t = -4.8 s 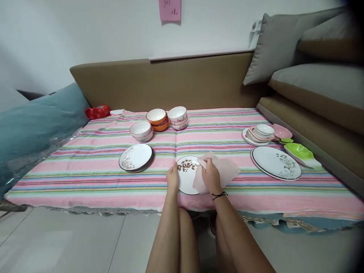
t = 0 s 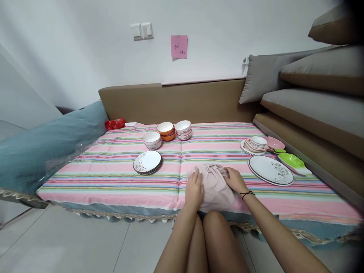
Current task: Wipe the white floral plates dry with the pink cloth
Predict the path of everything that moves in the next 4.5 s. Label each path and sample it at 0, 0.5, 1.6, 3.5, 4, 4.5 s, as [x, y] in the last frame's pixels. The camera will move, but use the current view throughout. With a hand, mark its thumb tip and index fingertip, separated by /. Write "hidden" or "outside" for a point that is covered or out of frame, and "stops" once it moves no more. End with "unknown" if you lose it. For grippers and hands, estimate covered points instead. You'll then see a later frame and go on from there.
pink cloth: [212, 187] [221, 187] [222, 183] hidden [224, 176] [226, 177]
left hand: [200, 185]/[202, 175] [206, 188]/[204, 176] [184, 181]/[186, 179] [188, 145]/[199, 145] unknown
right hand: [224, 175]/[222, 170] [250, 174]/[251, 165] [193, 187]/[190, 176] unknown

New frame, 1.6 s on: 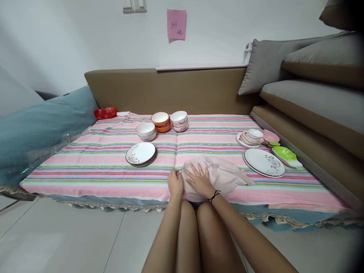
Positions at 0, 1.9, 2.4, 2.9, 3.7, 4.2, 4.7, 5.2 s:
pink cloth: [216, 175] hidden [218, 169] [220, 169] [217, 167] [216, 167] [220, 165] [216, 162]
left hand: [178, 173]/[180, 171] [183, 137]/[195, 137] unknown

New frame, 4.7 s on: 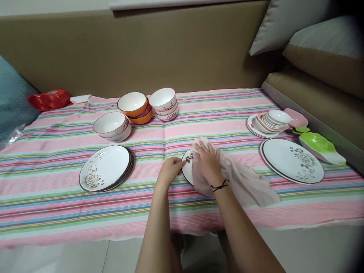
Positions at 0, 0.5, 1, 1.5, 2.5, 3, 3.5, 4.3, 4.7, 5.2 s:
pink cloth: [231, 174] [227, 174] [217, 176] [216, 173] [206, 172] [210, 172] [219, 172] stops
left hand: [188, 162]/[184, 166] [177, 158]/[175, 158] [176, 153]/[176, 163] [178, 153]/[177, 163] [180, 166]/[176, 157] [185, 167]/[178, 158] [181, 165]/[179, 157] [171, 164]/[178, 158] [169, 160]/[172, 154] [171, 159]/[175, 154]
right hand: [198, 153]/[195, 144] [194, 152]/[192, 144] [178, 168]/[175, 168] [190, 161]/[187, 157] [227, 164]/[224, 157] [240, 148]/[242, 141] [185, 163]/[178, 160] [175, 169]/[179, 153] [176, 169]/[179, 153] unknown

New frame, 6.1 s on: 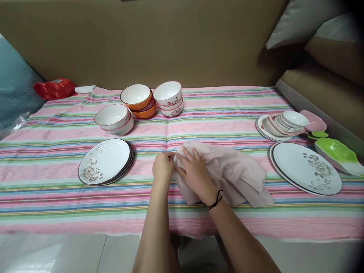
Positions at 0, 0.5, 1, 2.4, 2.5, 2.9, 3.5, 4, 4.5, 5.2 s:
white floral plate with dark rim: hidden hidden [193, 165] [203, 165] [204, 165] [204, 164] [191, 158] [194, 172] [184, 151] [194, 167]
pink cloth: [222, 174] [222, 173] [224, 172] [231, 171] [232, 171] [236, 170] [230, 171] stops
left hand: [171, 159]/[177, 154] [175, 152]/[177, 160] [176, 153]/[180, 158] [205, 153]/[208, 147] [208, 155]/[209, 147] [199, 152]/[200, 142] [172, 141]/[184, 139] [187, 152]/[193, 153] [163, 141]/[174, 136] [187, 149]/[191, 145]
right hand: [178, 167]/[176, 154] [178, 171]/[176, 155] [186, 168]/[182, 153] [198, 145]/[191, 138] [201, 142]/[196, 143] [227, 135]/[224, 152] [212, 140]/[214, 149] [200, 145]/[205, 155] [208, 142]/[211, 149] [201, 145]/[203, 146]

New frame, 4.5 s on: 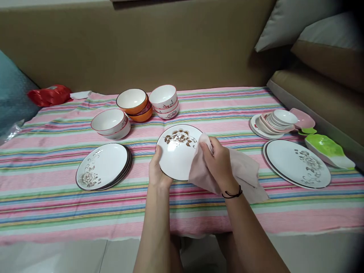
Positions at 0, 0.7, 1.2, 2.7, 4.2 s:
white floral plate with dark rim: [181, 152] [191, 168] [180, 152] [185, 170] [188, 183]
pink cloth: [225, 169] [225, 170] [225, 170] [223, 173] [221, 177]
left hand: [160, 144]/[171, 138] [183, 150]/[187, 147] [164, 142]/[167, 138] [173, 149]/[183, 151] [188, 157]/[188, 166]
right hand: [203, 143]/[206, 150] [197, 146]/[199, 147] [201, 146]/[204, 152] [198, 148]/[200, 149] [191, 155]/[186, 152]

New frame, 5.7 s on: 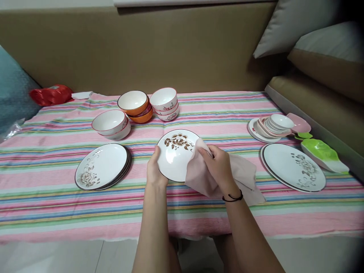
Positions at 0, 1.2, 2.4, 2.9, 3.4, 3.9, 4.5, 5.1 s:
white floral plate with dark rim: [180, 155] [191, 165] [194, 168] stops
left hand: [160, 144]/[169, 140] [175, 145]/[184, 148] [182, 147]/[185, 152] [177, 145]/[186, 152] [179, 147]/[190, 150] [179, 147]/[190, 152] [176, 147]/[187, 151] [177, 147]/[187, 149]
right hand: [201, 148]/[212, 159] [200, 148]/[195, 138] [197, 149]/[191, 144] [186, 152]/[180, 146] [200, 143]/[195, 144] [197, 145]/[192, 144] [186, 152]/[180, 143] [192, 150]/[189, 138]

